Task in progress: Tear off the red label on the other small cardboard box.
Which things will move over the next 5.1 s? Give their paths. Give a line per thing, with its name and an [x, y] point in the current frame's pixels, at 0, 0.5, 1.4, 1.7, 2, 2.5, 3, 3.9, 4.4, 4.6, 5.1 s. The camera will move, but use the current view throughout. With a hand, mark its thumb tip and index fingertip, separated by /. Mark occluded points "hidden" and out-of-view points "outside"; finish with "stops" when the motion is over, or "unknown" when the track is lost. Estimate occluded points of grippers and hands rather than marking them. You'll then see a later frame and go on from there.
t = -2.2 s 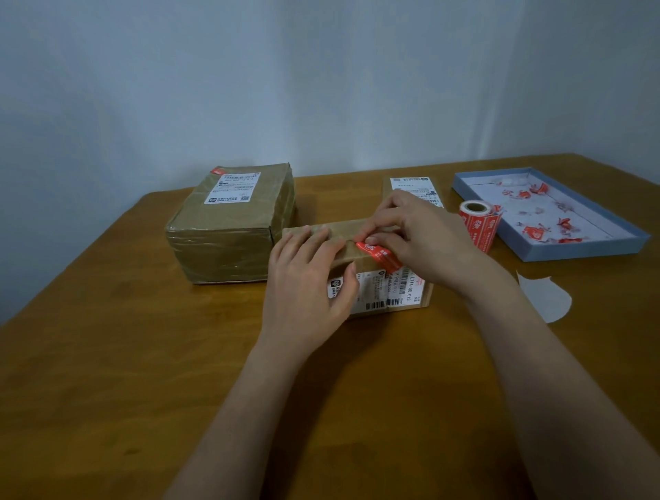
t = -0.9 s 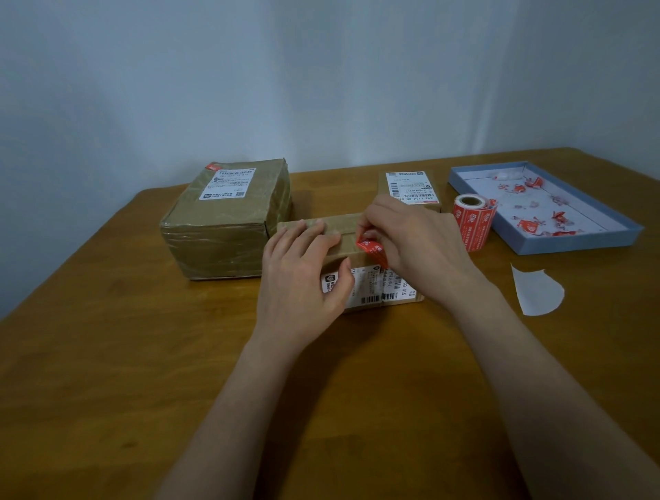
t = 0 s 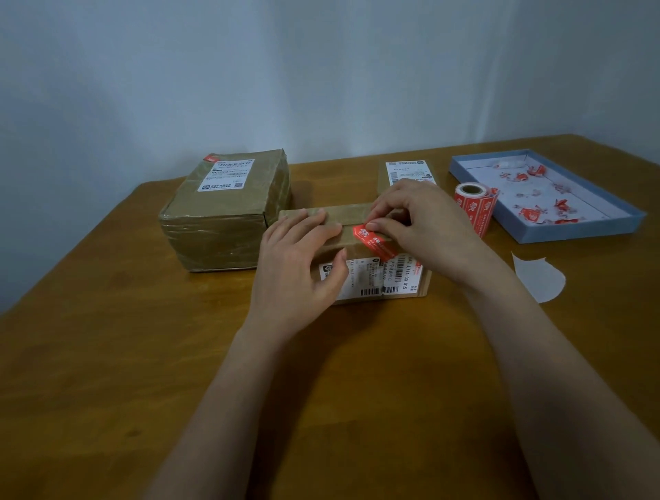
medium cardboard box with white shipping label: [353, 255] [352, 255] [350, 255] [351, 255] [350, 255] [350, 255] [349, 255] [350, 256] [350, 254] [352, 257] [363, 273]
red label with white print: [373, 242] [371, 240] [371, 238] [374, 237] [374, 239] [372, 239] [371, 237] [372, 234] [374, 232] [377, 231] [383, 228]
left hand: [342, 252]/[337, 229] [338, 256]/[336, 226] [338, 257]/[335, 223] [336, 254]/[334, 220] [333, 253]/[329, 227] [335, 252]/[329, 228] [332, 250]/[328, 224] [332, 248]/[328, 222] [329, 244]/[326, 217] [330, 244]/[324, 220] [332, 226]/[322, 222]
right hand: [361, 219]/[361, 219] [364, 212]/[363, 215] [367, 211]/[364, 214] [367, 211]/[363, 207] [364, 220]/[361, 216] [362, 212]/[363, 216] [360, 211]/[362, 215] [361, 207]/[359, 207] [375, 224]/[369, 219] [377, 219]/[372, 217] [380, 206]/[377, 209]

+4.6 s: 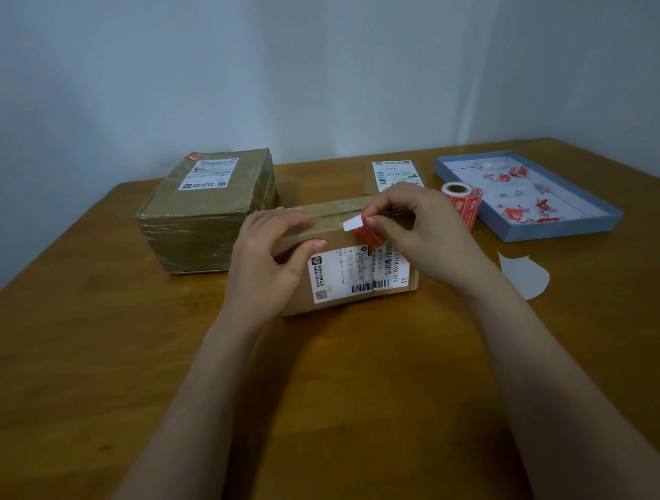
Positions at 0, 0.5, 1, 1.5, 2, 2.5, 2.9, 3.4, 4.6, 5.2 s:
medium cardboard box with white shipping label: [340, 256] [351, 272] [350, 271] [349, 269] [349, 266] [350, 265] [353, 260] [356, 261] [337, 233] [329, 246]
red label with white print: [365, 229] [372, 226] [371, 224] [370, 224] [372, 221] [371, 219] [371, 213] [390, 180] [430, 177] [431, 166]
left hand: [318, 243]/[311, 218] [319, 224]/[309, 220] [318, 221]/[309, 223] [316, 220]/[307, 222] [317, 217]/[307, 219] [316, 216]/[306, 218] [314, 228]/[295, 204] [313, 230]/[298, 208] [230, 211]/[236, 206] [263, 202]/[249, 194]
right hand: [365, 217]/[360, 215] [368, 204]/[365, 207] [368, 204]/[365, 208] [372, 204]/[367, 208] [375, 205]/[368, 209] [376, 202]/[367, 200] [380, 212]/[371, 200] [401, 186]/[396, 161] [433, 177]/[437, 167] [442, 174]/[441, 157]

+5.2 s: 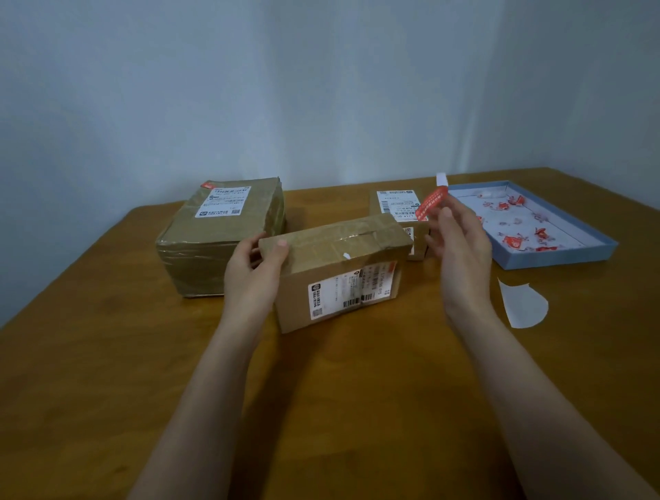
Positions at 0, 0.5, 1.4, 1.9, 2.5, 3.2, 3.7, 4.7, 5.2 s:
red label with white print: [433, 199] [380, 194] [378, 203] [395, 210] [383, 218] [336, 230] [338, 208] [350, 207] [339, 224]
left hand: [276, 231]/[262, 222] [364, 188]/[354, 206] [365, 209]/[362, 214] [376, 219]/[376, 223] [354, 224]/[355, 225] [313, 224]/[317, 233] [317, 207]/[316, 212] [330, 207]/[332, 211] [323, 217]/[322, 232]
right hand: [443, 208]/[442, 191] [402, 233]/[385, 196] [392, 228]/[391, 202] [410, 222]/[403, 212] [407, 209]/[410, 212] [370, 211]/[381, 225] [356, 199]/[354, 212] [371, 205]/[372, 211] [356, 208]/[362, 222]

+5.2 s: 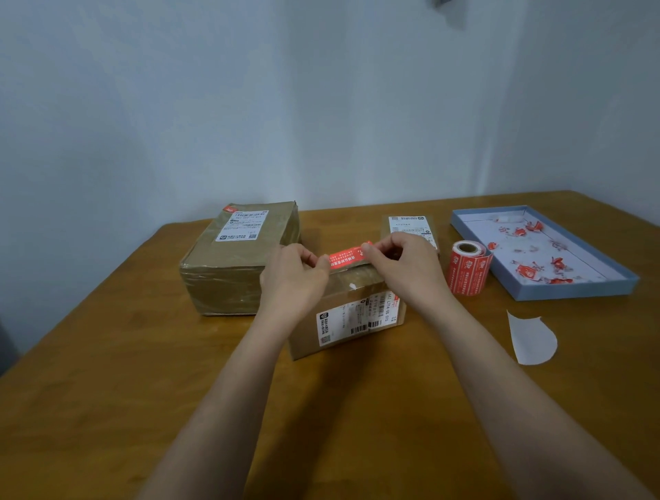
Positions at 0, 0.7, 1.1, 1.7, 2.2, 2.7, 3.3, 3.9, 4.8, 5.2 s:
medium cardboard box with white shipping label: [344, 298] [344, 298] [344, 298] [344, 298] [344, 298] [345, 300] [350, 306] [349, 316] stops
red label with white print: [345, 257] [342, 267] [342, 265] [343, 268] [342, 269] [344, 271] [351, 286] [354, 293] stops
left hand: [331, 250]/[329, 264] [321, 258]/[319, 267] [320, 257]/[318, 268] [321, 261]/[320, 270] [323, 263]/[317, 265] [327, 266]/[299, 258] [320, 278]/[314, 267] [337, 277]/[307, 273] [324, 281]/[301, 272] [346, 296]/[309, 280]
right hand: [362, 242]/[367, 255] [362, 255]/[366, 267] [361, 252]/[367, 264] [360, 256]/[365, 266] [358, 260]/[363, 265] [362, 258]/[400, 236] [378, 277]/[409, 246] [338, 278]/[415, 259] [339, 285]/[415, 252] [340, 295]/[413, 255]

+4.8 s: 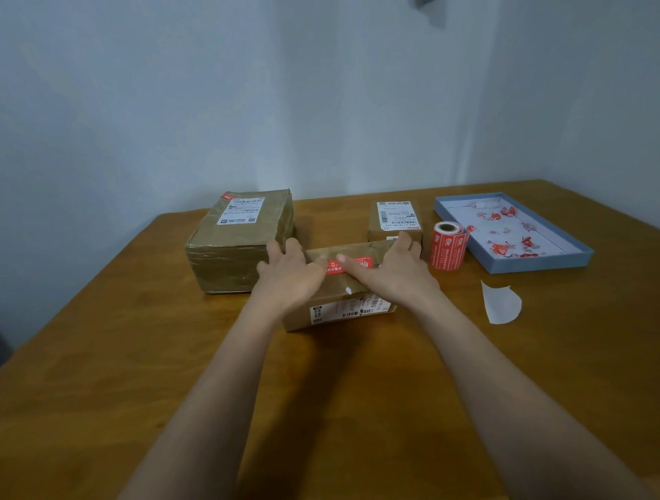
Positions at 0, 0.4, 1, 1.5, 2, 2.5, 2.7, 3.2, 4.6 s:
medium cardboard box with white shipping label: [344, 285] [341, 285] [340, 282] [338, 281] [339, 281] [340, 284] [340, 284] [343, 300] [352, 309]
red label with white print: [349, 265] [344, 266] [342, 270] [341, 270] [339, 273] [344, 275] [342, 281] [344, 296] hidden
left hand: [321, 254]/[299, 248] [341, 265]/[307, 254] [325, 270]/[312, 252] [322, 252]/[308, 249] [323, 259]/[310, 251] [336, 275]/[309, 255] [324, 275]/[314, 261] [301, 271]/[311, 261] [297, 263]/[300, 287]
right hand: [335, 255]/[400, 229] [335, 266]/[399, 232] [352, 266]/[396, 236] [359, 255]/[397, 231] [359, 258]/[392, 239] [343, 278]/[401, 239] [360, 276]/[396, 243] [387, 271]/[392, 253] [409, 294]/[426, 274]

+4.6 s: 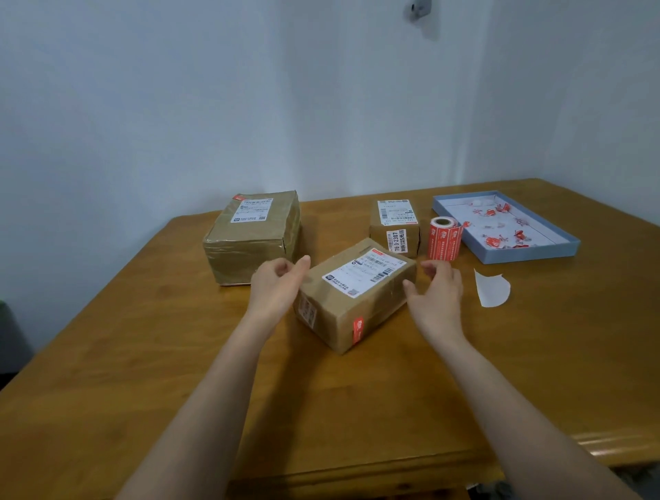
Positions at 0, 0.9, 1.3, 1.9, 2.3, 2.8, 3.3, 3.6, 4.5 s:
left hand: [305, 251]/[308, 274] [339, 273]/[341, 261] stops
right hand: [406, 279]/[422, 261] [364, 321]/[362, 314] [364, 320]/[362, 313] [365, 319]/[364, 315] [363, 319]/[360, 312] [363, 319]/[360, 313] [365, 320]/[362, 319] [366, 315]/[364, 311] [374, 312]/[374, 310]

